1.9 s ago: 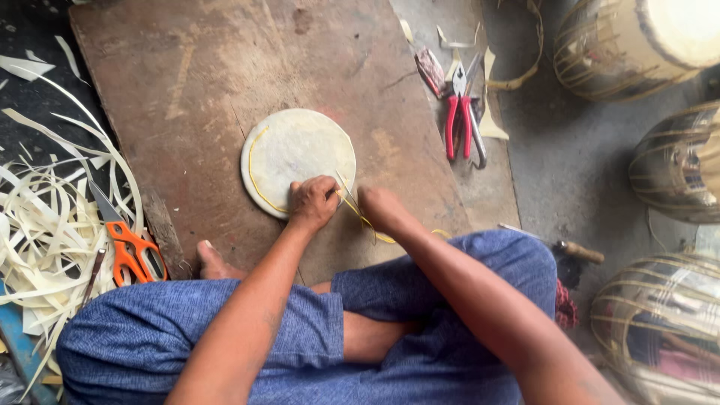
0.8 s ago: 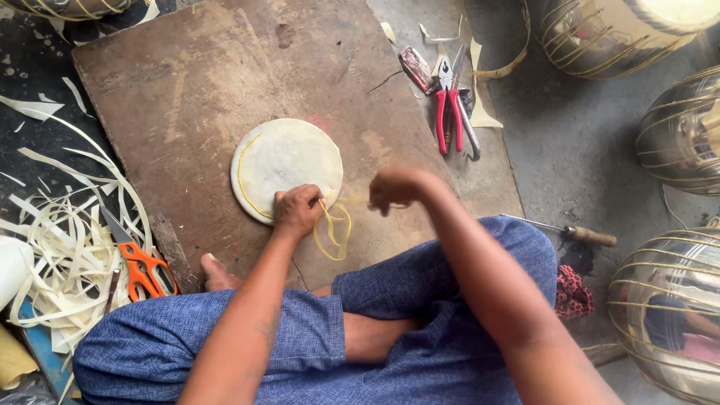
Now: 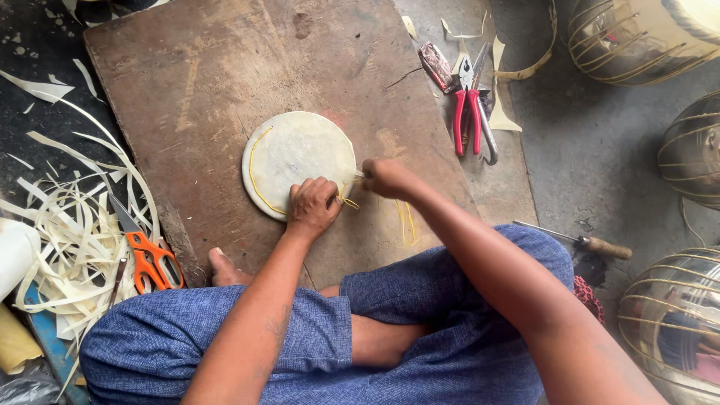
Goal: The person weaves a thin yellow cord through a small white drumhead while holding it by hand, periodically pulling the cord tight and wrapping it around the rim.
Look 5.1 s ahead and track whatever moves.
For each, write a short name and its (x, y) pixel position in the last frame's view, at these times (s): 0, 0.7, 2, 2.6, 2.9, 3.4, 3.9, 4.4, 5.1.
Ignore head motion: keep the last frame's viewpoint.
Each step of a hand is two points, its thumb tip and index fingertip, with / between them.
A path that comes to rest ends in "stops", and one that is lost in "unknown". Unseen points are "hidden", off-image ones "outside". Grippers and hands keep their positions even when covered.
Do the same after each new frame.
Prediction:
thin yellow cord: (403, 216) (371, 252) (401, 231) (386, 236) (391, 236) (376, 228) (350, 217) (481, 169) (377, 213)
long metal needle: (361, 175) hidden (389, 193) (350, 194) (340, 186) (334, 172) (365, 100) hidden hidden
right hand: (360, 178)/(365, 177) (354, 197)/(344, 197) (387, 209)/(388, 204) (370, 206)/(369, 196) (342, 190)/(356, 182) (342, 147)/(352, 144) (370, 119)/(371, 122) (679, 89)/outside (358, 169)/(373, 167)

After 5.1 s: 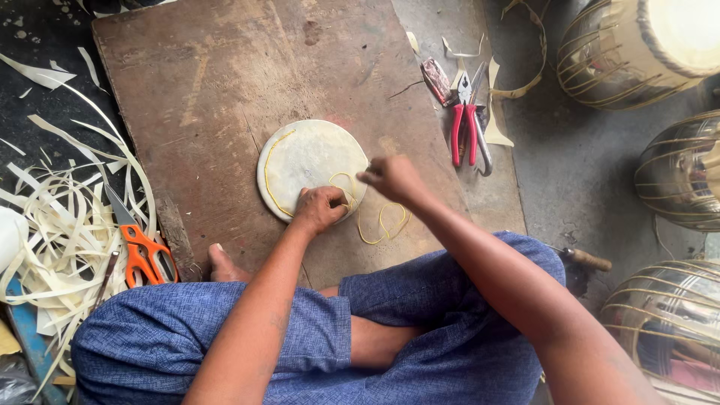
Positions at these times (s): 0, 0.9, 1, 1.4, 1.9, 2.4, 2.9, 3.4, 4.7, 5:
small white drumhead: (313, 171) (310, 173) (312, 172) (310, 171) (312, 167) (313, 166) (300, 166) (293, 166) (319, 175) (325, 174)
thin yellow cord: (377, 219) (377, 229) (377, 232) (373, 208) (368, 192) (422, 158) (452, 164) (413, 230) (312, 260) (316, 266)
long metal needle: hidden hidden (366, 172) (366, 133) (389, 128) (445, 75) (486, 90) (578, 125) (331, 170) (336, 171)
left hand: (346, 209)/(341, 206) (344, 206)/(340, 206) (345, 206)/(339, 208) (347, 205)/(339, 205) (356, 210)/(340, 205) (358, 199)/(342, 184) (350, 128)/(327, 119) (259, 145)/(258, 125) (304, 155)/(303, 139) (314, 157)/(311, 148)
right hand: (360, 176)/(375, 175) (356, 169)/(359, 174) (370, 189)/(378, 192) (374, 151)/(367, 166) (383, 140)/(384, 153) (437, 100)/(434, 120) (473, 182)/(459, 181) (594, 174)/(585, 121) (345, 195)/(344, 191) (346, 193)/(344, 192)

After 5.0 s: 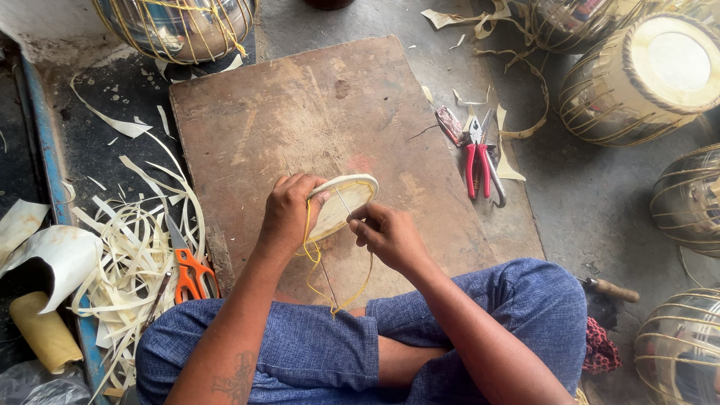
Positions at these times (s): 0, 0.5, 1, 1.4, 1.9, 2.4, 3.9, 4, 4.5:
small white drumhead: (335, 207) (341, 199) (324, 207) (318, 187) (323, 202) (330, 221) (337, 248) (337, 247) (341, 240)
thin yellow cord: (326, 290) (333, 294) (335, 288) (372, 300) (358, 288) (331, 280) (374, 207) (380, 227) (401, 187)
long metal needle: (344, 204) (349, 205) (358, 219) (362, 219) (357, 221) (358, 200) hidden hidden hidden
left hand: (326, 192)/(323, 186) (333, 198)/(330, 189) (340, 206)/(340, 198) (340, 218)/(344, 204) (336, 212)/(339, 199) (339, 223)/(350, 213) (325, 239)/(333, 227) (326, 237)/(334, 225) (330, 245)/(346, 219)
right hand: (353, 223)/(352, 223) (357, 225)/(358, 225) (361, 236)/(362, 234) (368, 237)/(363, 232) (363, 232)/(354, 222) (377, 212)/(385, 209) (458, 162)/(456, 158) (413, 191)/(408, 183) (430, 158)/(434, 162)

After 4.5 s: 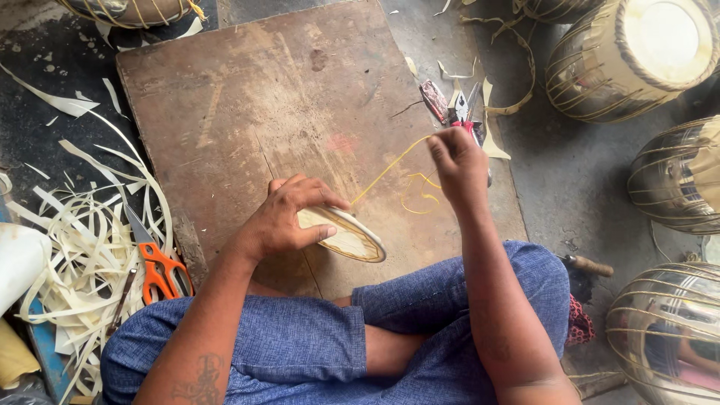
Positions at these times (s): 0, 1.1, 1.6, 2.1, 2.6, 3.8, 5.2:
small white drumhead: (340, 232) (315, 264) (326, 256) (331, 279) hidden (307, 241) (313, 250)
thin yellow cord: (399, 171) (406, 236) (412, 228) (406, 209) (387, 177) (346, 196) (349, 210)
long metal needle: hidden hidden (345, 290) hidden hidden hidden (329, 256)
left hand: (329, 237)/(345, 209) (279, 294)/(295, 289) (294, 291)/(311, 286) (312, 254)/(318, 247) (386, 218)/(386, 201) (329, 207)/(316, 200) (339, 226)/(335, 211)
right hand: (432, 140)/(435, 145) (373, 284)/(359, 283) (368, 283)/(355, 287) (370, 290)/(352, 281) (340, 242)/(334, 239) (378, 220)/(366, 219) (359, 228)/(354, 229)

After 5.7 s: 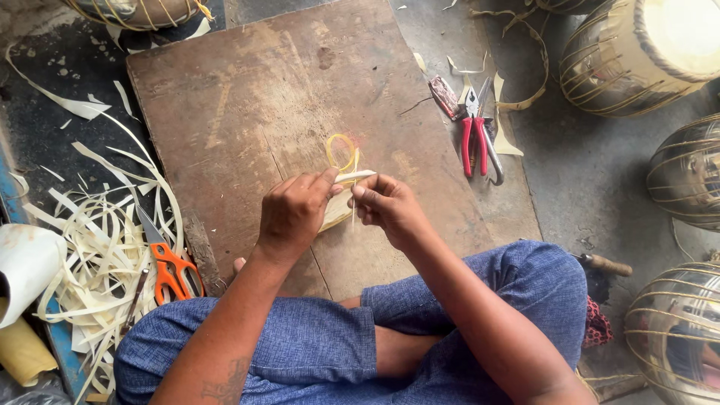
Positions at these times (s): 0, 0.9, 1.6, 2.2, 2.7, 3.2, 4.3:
small white drumhead: (335, 200) (324, 210) (341, 197) (275, 165) (246, 165) (280, 197) (323, 196)
thin yellow cord: (342, 154) (313, 156) (338, 158) (306, 150) (324, 181) hidden (362, 227)
long metal needle: (353, 207) (349, 198) (358, 193) hidden hidden hidden (382, 167)
left hand: (337, 187)/(332, 174) (316, 166)/(310, 164) (326, 172)/(322, 168) (268, 145)/(248, 140) (230, 132)/(214, 133) (274, 148)/(257, 140) (345, 195)/(339, 169)
right hand: (358, 189)/(359, 194) (344, 200)/(344, 205) (348, 194)/(343, 200) (414, 179)/(403, 170) (411, 225)/(398, 217) unknown

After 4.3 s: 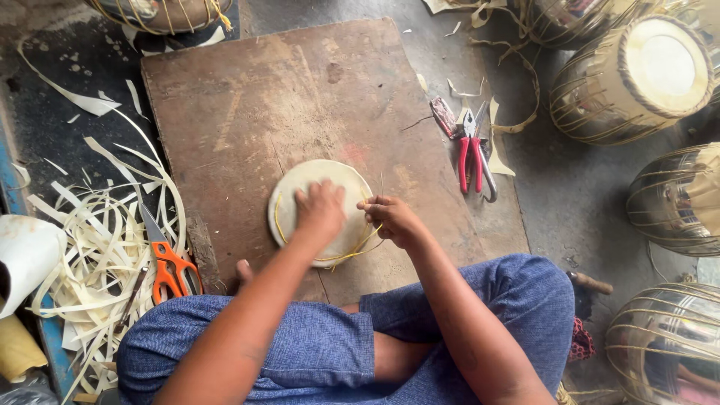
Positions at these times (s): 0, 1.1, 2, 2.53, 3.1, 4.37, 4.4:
small white drumhead: (321, 213) (307, 203) (301, 195) (300, 191) (314, 189) (330, 186) (332, 186)
thin yellow cord: (358, 245) (345, 272) (347, 265) (364, 288) (366, 224) (374, 222) (373, 221)
long metal needle: (380, 187) (366, 206) hidden hidden hidden hidden hidden
left hand: (342, 213)/(337, 187) (342, 247)/(347, 203) (338, 230)/(345, 211) (336, 217)/(335, 214) (344, 221)/(342, 221) (354, 217)/(352, 219) (355, 218)/(355, 221)
right hand: (366, 206)/(362, 208) (359, 222)/(358, 222) (363, 225)/(363, 231) (401, 227)/(410, 217) (377, 243)/(377, 241) stops

